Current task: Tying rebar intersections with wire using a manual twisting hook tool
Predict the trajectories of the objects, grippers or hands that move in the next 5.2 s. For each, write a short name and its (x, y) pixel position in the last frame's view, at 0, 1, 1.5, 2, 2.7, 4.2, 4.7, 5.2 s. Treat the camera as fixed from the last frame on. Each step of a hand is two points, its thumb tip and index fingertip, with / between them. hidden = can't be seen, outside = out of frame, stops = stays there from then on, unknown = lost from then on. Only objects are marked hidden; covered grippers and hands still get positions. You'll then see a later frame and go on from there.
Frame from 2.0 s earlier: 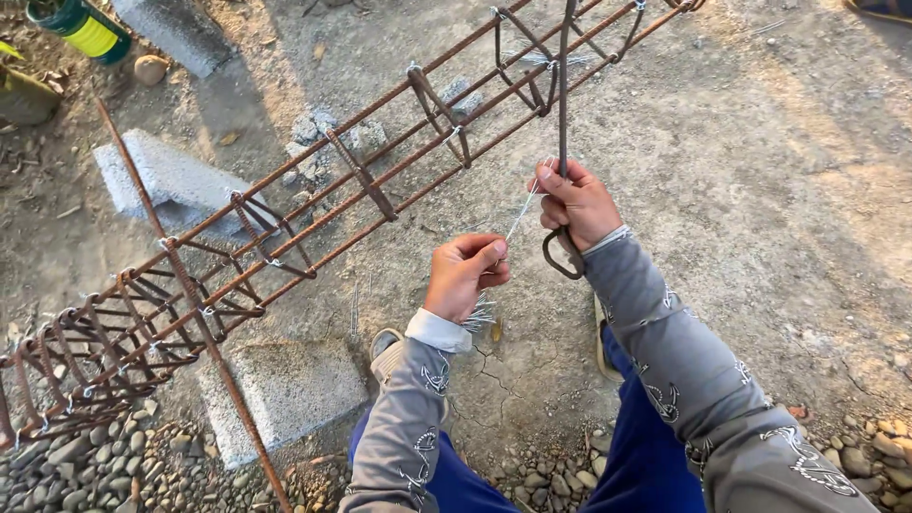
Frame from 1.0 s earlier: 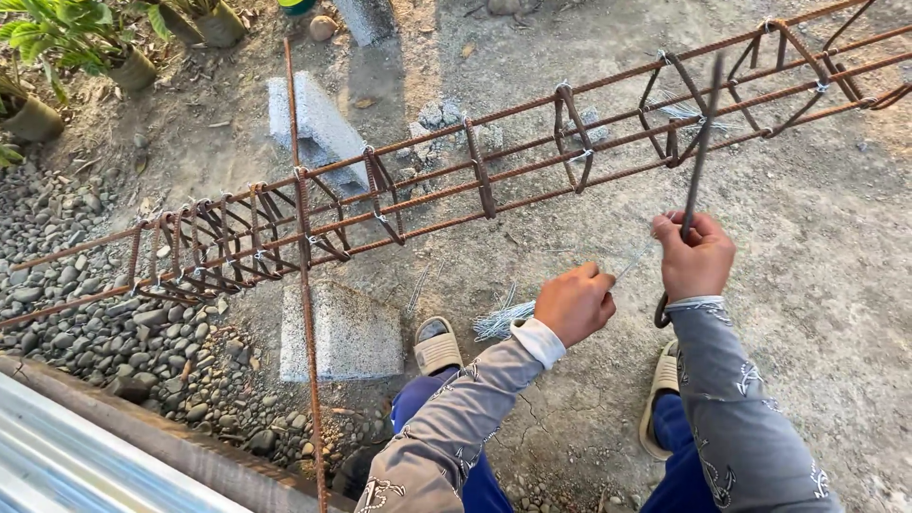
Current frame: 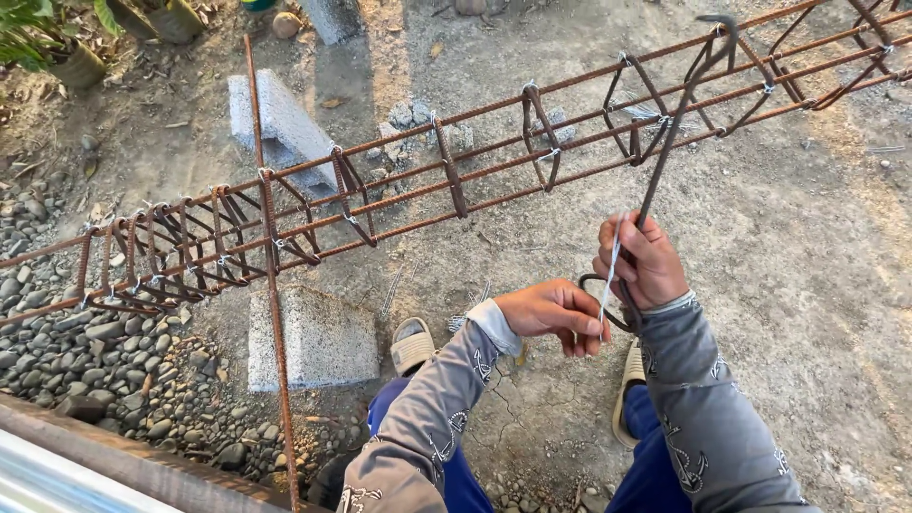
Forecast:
steel twisting hook with loop handle: (657, 174) (658, 175) (597, 187) (600, 205) (605, 210) (638, 159) (651, 160) (607, 194)
folded silver tie wire: (610, 275) (584, 246) (565, 235) (564, 236) (579, 243) (610, 234) (610, 239) (588, 241)
left hand: (596, 328)/(604, 335) (539, 260)/(534, 275) (527, 241)/(520, 261) (538, 246)/(534, 267) (568, 265)/(569, 283) (603, 271)/(607, 290) (601, 278)/(598, 302) (577, 266)/(576, 289)
right hand: (628, 228)/(616, 217) (620, 239)/(631, 223) (591, 235)/(617, 235) (588, 230)/(625, 237) (592, 230)/(640, 241) (618, 215)/(614, 221) (617, 214)/(622, 223) (598, 215)/(612, 249)

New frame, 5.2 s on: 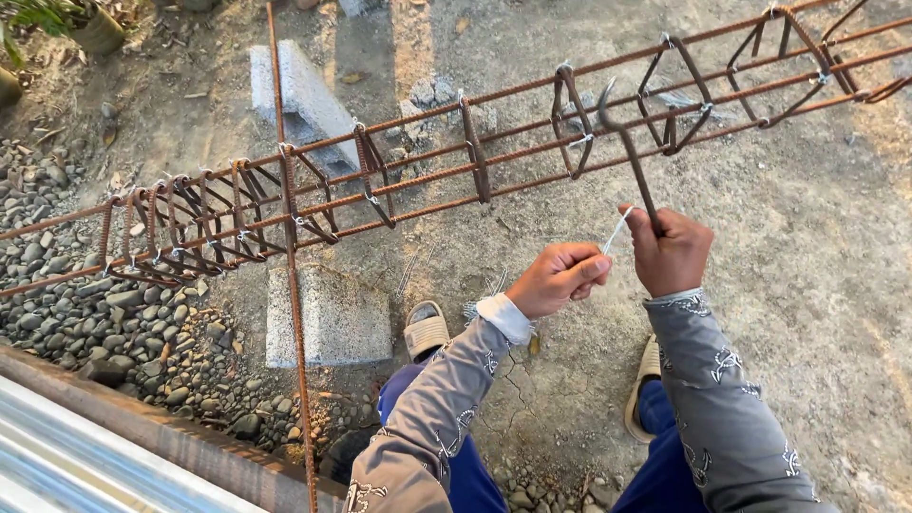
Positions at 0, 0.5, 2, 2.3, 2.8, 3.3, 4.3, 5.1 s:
steel twisting hook with loop handle: (641, 182) (594, 265) (501, 231) (517, 246) (534, 315) (544, 311) (538, 271) (529, 240)
folded silver tie wire: (617, 231) (494, 169) (434, 163) (432, 162) (434, 161) (431, 153) (464, 166) (463, 176)
left hand: (605, 256)/(602, 280) (490, 212)/(488, 227) (441, 192)/(453, 207) (440, 188)/(454, 204) (441, 185)/(450, 202) (440, 175)/(455, 187) (457, 173)/(466, 188) (454, 184)/(457, 200)
right hand: (629, 205)/(641, 240) (583, 251)/(586, 252) (507, 251)/(508, 214) (506, 268)/(522, 239) (519, 308)/(527, 306) (521, 293)/(519, 300) (528, 282)/(521, 285) (562, 279)/(538, 249)

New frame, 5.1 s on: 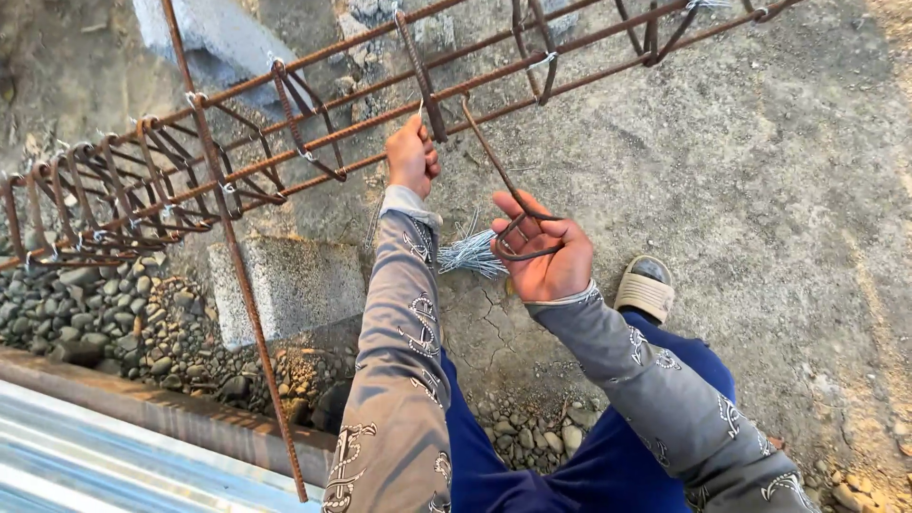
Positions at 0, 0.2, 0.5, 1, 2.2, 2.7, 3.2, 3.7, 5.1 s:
steel twisting hook with loop handle: (507, 182) (507, 183) (510, 187) (508, 192) (500, 197) (498, 196) (506, 197) (492, 214) (504, 206)
left hand: (414, 115)/(420, 136) (414, 114)/(421, 134) (409, 111)/(419, 131) (401, 110)/(413, 126) (425, 110)/(441, 128) (433, 104)/(448, 114) (433, 106)/(446, 108) (447, 116)/(452, 116) (430, 91)/(437, 91)
right hand: (549, 225)/(519, 192) (556, 227)/(522, 194) (564, 233)/(529, 200) (566, 236)/(527, 205) (555, 238)/(516, 204) (537, 253)/(508, 207) (545, 249)/(512, 194) (530, 280)/(498, 219) (533, 261)/(551, 214)

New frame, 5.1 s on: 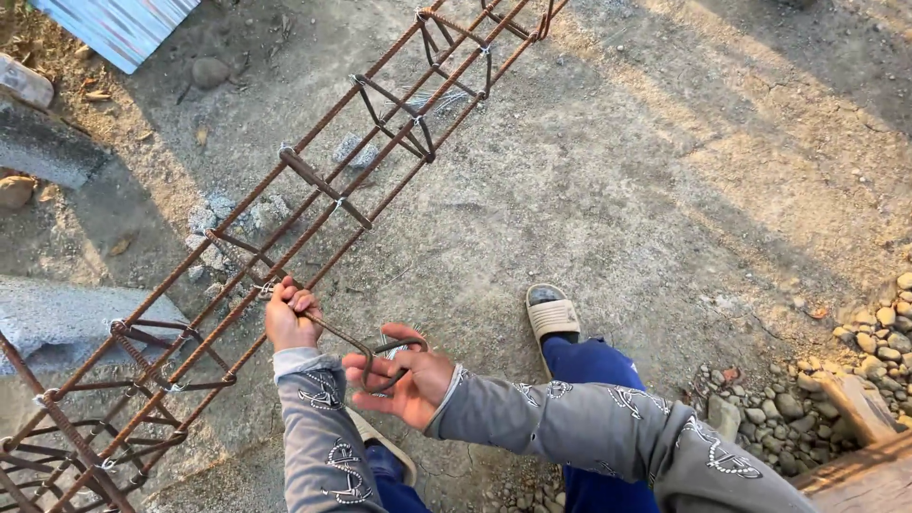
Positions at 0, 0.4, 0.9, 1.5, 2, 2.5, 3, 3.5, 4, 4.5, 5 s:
steel twisting hook with loop handle: (349, 342) (345, 345) (343, 345) (354, 354) (351, 358) (352, 364) (355, 366) (389, 322) (332, 322) (315, 369) (313, 365)
folded silver tie wire: (266, 289) (270, 291) (275, 289) (269, 293) (265, 292) (279, 303) (280, 298) (274, 303) (263, 311) (285, 291) (277, 293)
left hand: (277, 282)/(283, 280) (285, 284)/(288, 283) (283, 283)/(287, 276) (277, 277)/(295, 291) (275, 285)/(291, 291) (291, 286)/(298, 303) (293, 297)/(309, 296) (293, 299)/(313, 293) (280, 302)/(300, 298) (296, 288)/(310, 288) (281, 300)/(299, 289)
right hand: (393, 371)/(392, 328) (379, 384)/(377, 344) (394, 387)/(367, 376) (380, 406)/(367, 406) (375, 411)/(364, 412) (383, 402)/(353, 413) (395, 408)/(361, 419) (415, 353)/(392, 394) (379, 308)/(378, 291) (352, 391)/(335, 359) (348, 393)/(338, 380)

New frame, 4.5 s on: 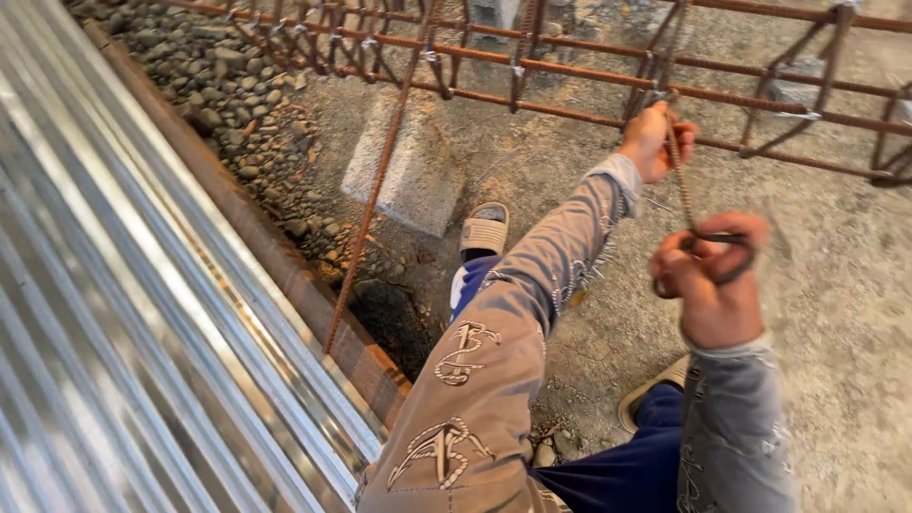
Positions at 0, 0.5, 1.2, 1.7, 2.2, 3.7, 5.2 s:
steel twisting hook with loop handle: (687, 208) (677, 199) (762, 212) (745, 213) (753, 212) (737, 193) (670, 202)
folded silver tie wire: (660, 94) (656, 89) (661, 93) (660, 99) (660, 99) (638, 104) (651, 94)
left hand: (661, 103)/(673, 118) (643, 96)/(668, 108) (651, 100)/(662, 117) (699, 150)/(694, 152) (704, 138)/(700, 140) (640, 122)/(638, 132) (670, 110)/(670, 124)
right hand: (675, 259)/(716, 227) (657, 251)/(676, 236) (798, 256)/(817, 252) (869, 282)/(799, 265) (845, 266)/(783, 251) (816, 263)/(810, 227) (648, 275)/(667, 242)

